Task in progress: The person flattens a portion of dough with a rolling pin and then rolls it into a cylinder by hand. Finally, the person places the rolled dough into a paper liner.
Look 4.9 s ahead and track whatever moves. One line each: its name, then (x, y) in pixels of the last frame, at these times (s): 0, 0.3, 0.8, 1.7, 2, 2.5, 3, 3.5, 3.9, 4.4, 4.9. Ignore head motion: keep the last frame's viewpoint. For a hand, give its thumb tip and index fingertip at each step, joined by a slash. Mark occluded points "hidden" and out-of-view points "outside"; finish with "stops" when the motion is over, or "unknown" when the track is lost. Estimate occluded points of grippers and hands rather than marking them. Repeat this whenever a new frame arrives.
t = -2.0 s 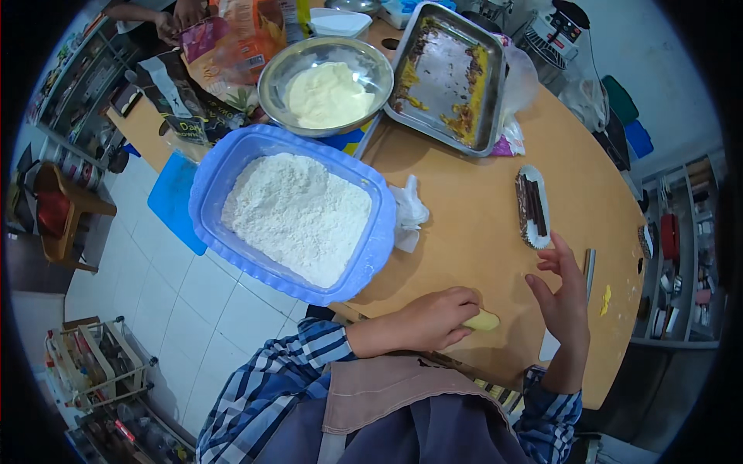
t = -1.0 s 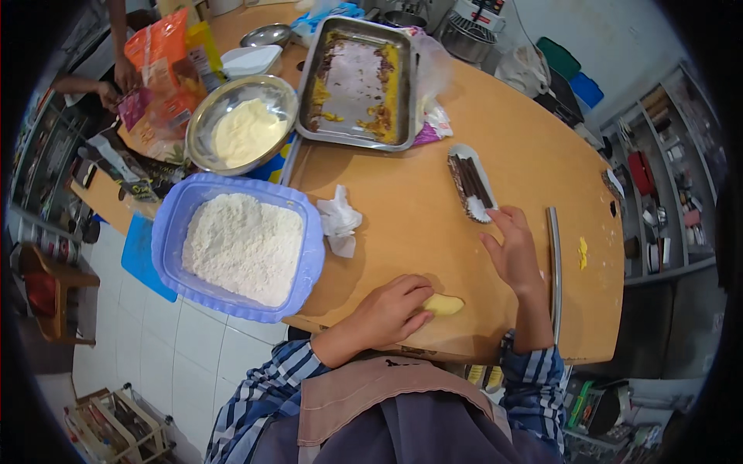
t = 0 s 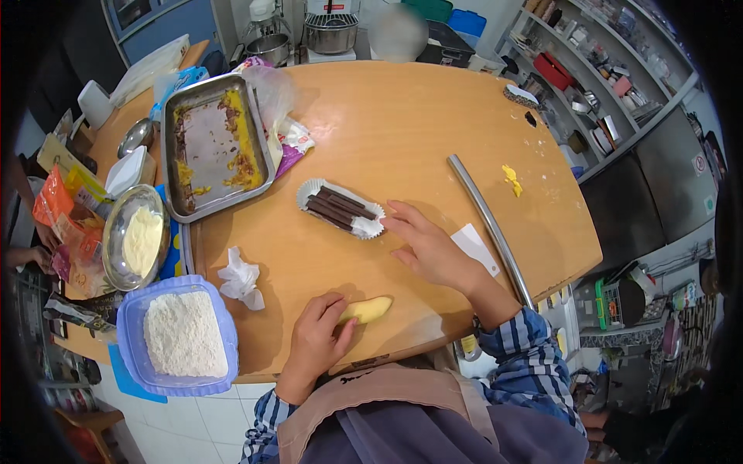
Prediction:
stack of brown patterned paper liners: (521, 95) (521, 95) (521, 95) (521, 95) (521, 95) (515, 99) (446, 113) (403, 185) (371, 346) (381, 356) (363, 340)
left hand: (354, 323)/(345, 304) (354, 319)/(341, 301) (352, 312)/(339, 295) (353, 327)/(328, 294) (352, 334)/(318, 303) (361, 328)/(320, 297) (355, 335)/(324, 302) (348, 323)/(317, 289) (401, 359)/(373, 301) (393, 369)/(379, 313) (390, 356)/(359, 301)
right hand: (394, 254)/(383, 224) (409, 274)/(405, 244) (404, 314)/(411, 296) (501, 134)/(505, 123) (503, 121)/(508, 110) (497, 116)/(501, 111) (443, 145)/(441, 137) (411, 215)/(415, 213) (365, 343)/(359, 340) (368, 357)/(380, 280) (370, 337)/(382, 283)

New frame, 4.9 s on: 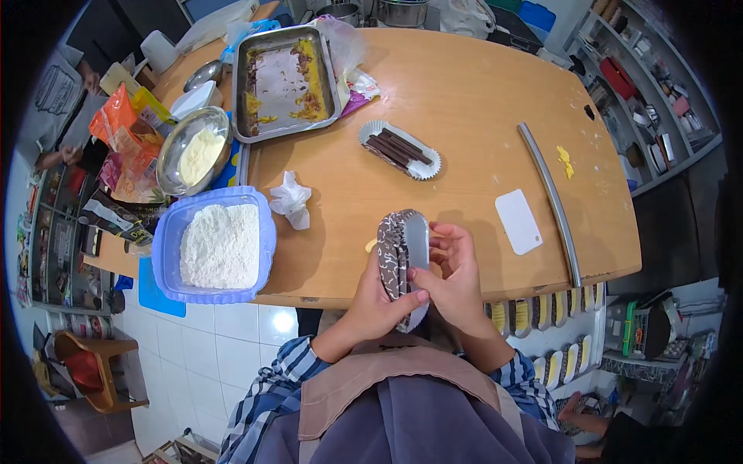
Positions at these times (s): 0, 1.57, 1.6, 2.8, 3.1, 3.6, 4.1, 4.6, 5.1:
yellow dough roll: (373, 246) hidden hidden (400, 249) (402, 250) (406, 258) (409, 268) (431, 202) (431, 211)
stack of brown patterned paper liners: (401, 269) (388, 251) (387, 248) (319, 168) stops
single oblong paper liner: (418, 262) (417, 254) (421, 251) (428, 210) stops
left hand: (423, 295)/(403, 238) (412, 279)/(387, 222) (404, 271)/(380, 220) (382, 268)/(379, 232) (386, 268)/(386, 239) (393, 274)/(389, 249) (390, 281)/(392, 256) (415, 206)/(415, 195) (409, 219)/(411, 204)
right hand: (407, 271)/(428, 223) (420, 266)/(418, 264) (428, 264)/(425, 263) (432, 262)/(435, 246) (419, 264)/(424, 237) (414, 273)/(422, 250) (418, 277)/(421, 258) (448, 202)/(446, 195) (445, 211)/(448, 203)

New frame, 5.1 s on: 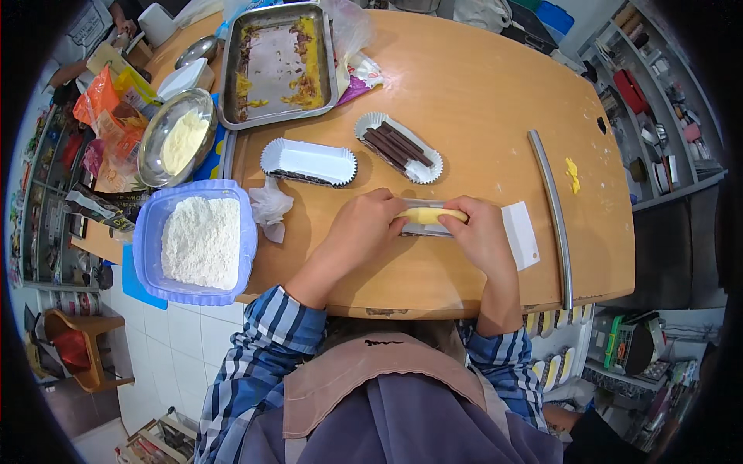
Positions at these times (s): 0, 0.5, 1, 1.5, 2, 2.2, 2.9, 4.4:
left hand: (402, 224)/(406, 207) (394, 232)/(396, 214) (398, 239)/(403, 212) (404, 237)/(408, 220) (407, 236)/(414, 220) (406, 236)/(414, 221) (386, 230)/(388, 204) (394, 238)/(399, 217)
right hand: (443, 217)/(446, 208) (439, 226)/(442, 215) (434, 234)/(431, 213) (435, 235)/(431, 218) (461, 231)/(457, 206) (456, 229)/(447, 201) (425, 228)/(413, 205) (444, 233)/(438, 197)

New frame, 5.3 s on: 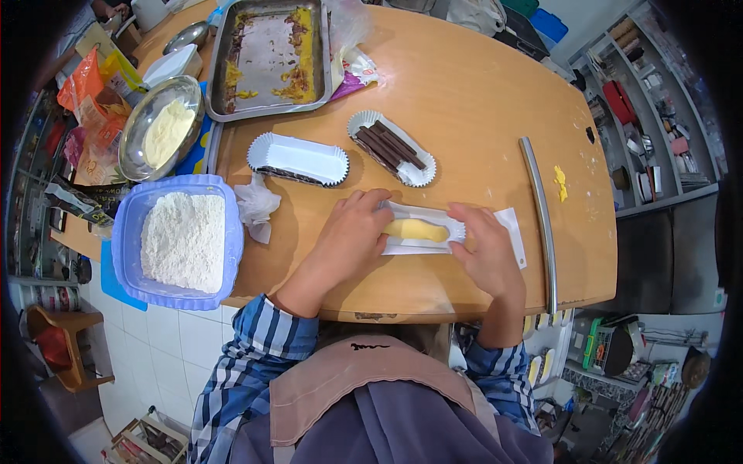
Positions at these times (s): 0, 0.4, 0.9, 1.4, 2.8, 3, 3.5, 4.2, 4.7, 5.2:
left hand: (379, 237)/(389, 220) (384, 241)/(407, 219) (382, 241)/(404, 219) (382, 239)/(396, 219) (388, 243)/(399, 223) stops
right hand: (452, 248)/(449, 210) (445, 243)/(441, 211) (437, 244)/(432, 209) (419, 246)/(416, 205) (424, 244)/(420, 208) (425, 241)/(421, 207) (424, 247)/(422, 207) (427, 253)/(424, 215) (445, 247)/(444, 214) (442, 248)/(435, 215)

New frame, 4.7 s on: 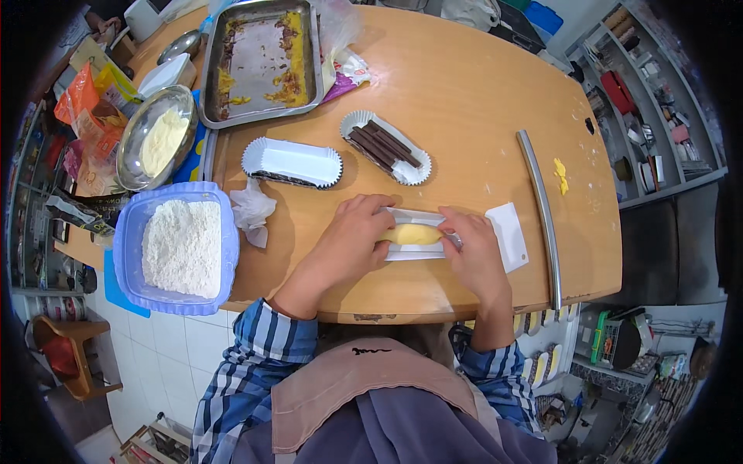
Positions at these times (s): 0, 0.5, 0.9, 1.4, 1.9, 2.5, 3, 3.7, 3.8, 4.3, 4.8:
left hand: (385, 247)/(389, 228) (383, 249)/(392, 225) (385, 251)/(394, 229) (387, 250)/(394, 221) (382, 242)/(388, 228) (381, 241)/(390, 222) (384, 258)/(395, 222) (381, 247)/(389, 228) (380, 246)/(388, 230) (375, 243)/(388, 227) (365, 240)/(381, 222)
right hand: (443, 245)/(441, 211) (439, 246)/(431, 213) (445, 252)/(438, 219) (452, 245)/(446, 218) (430, 243)/(420, 216) (413, 251)/(408, 210) (400, 252)/(393, 209) (468, 240)/(480, 207) (462, 246)/(463, 217) (434, 244)/(421, 217) (400, 246)/(392, 219)

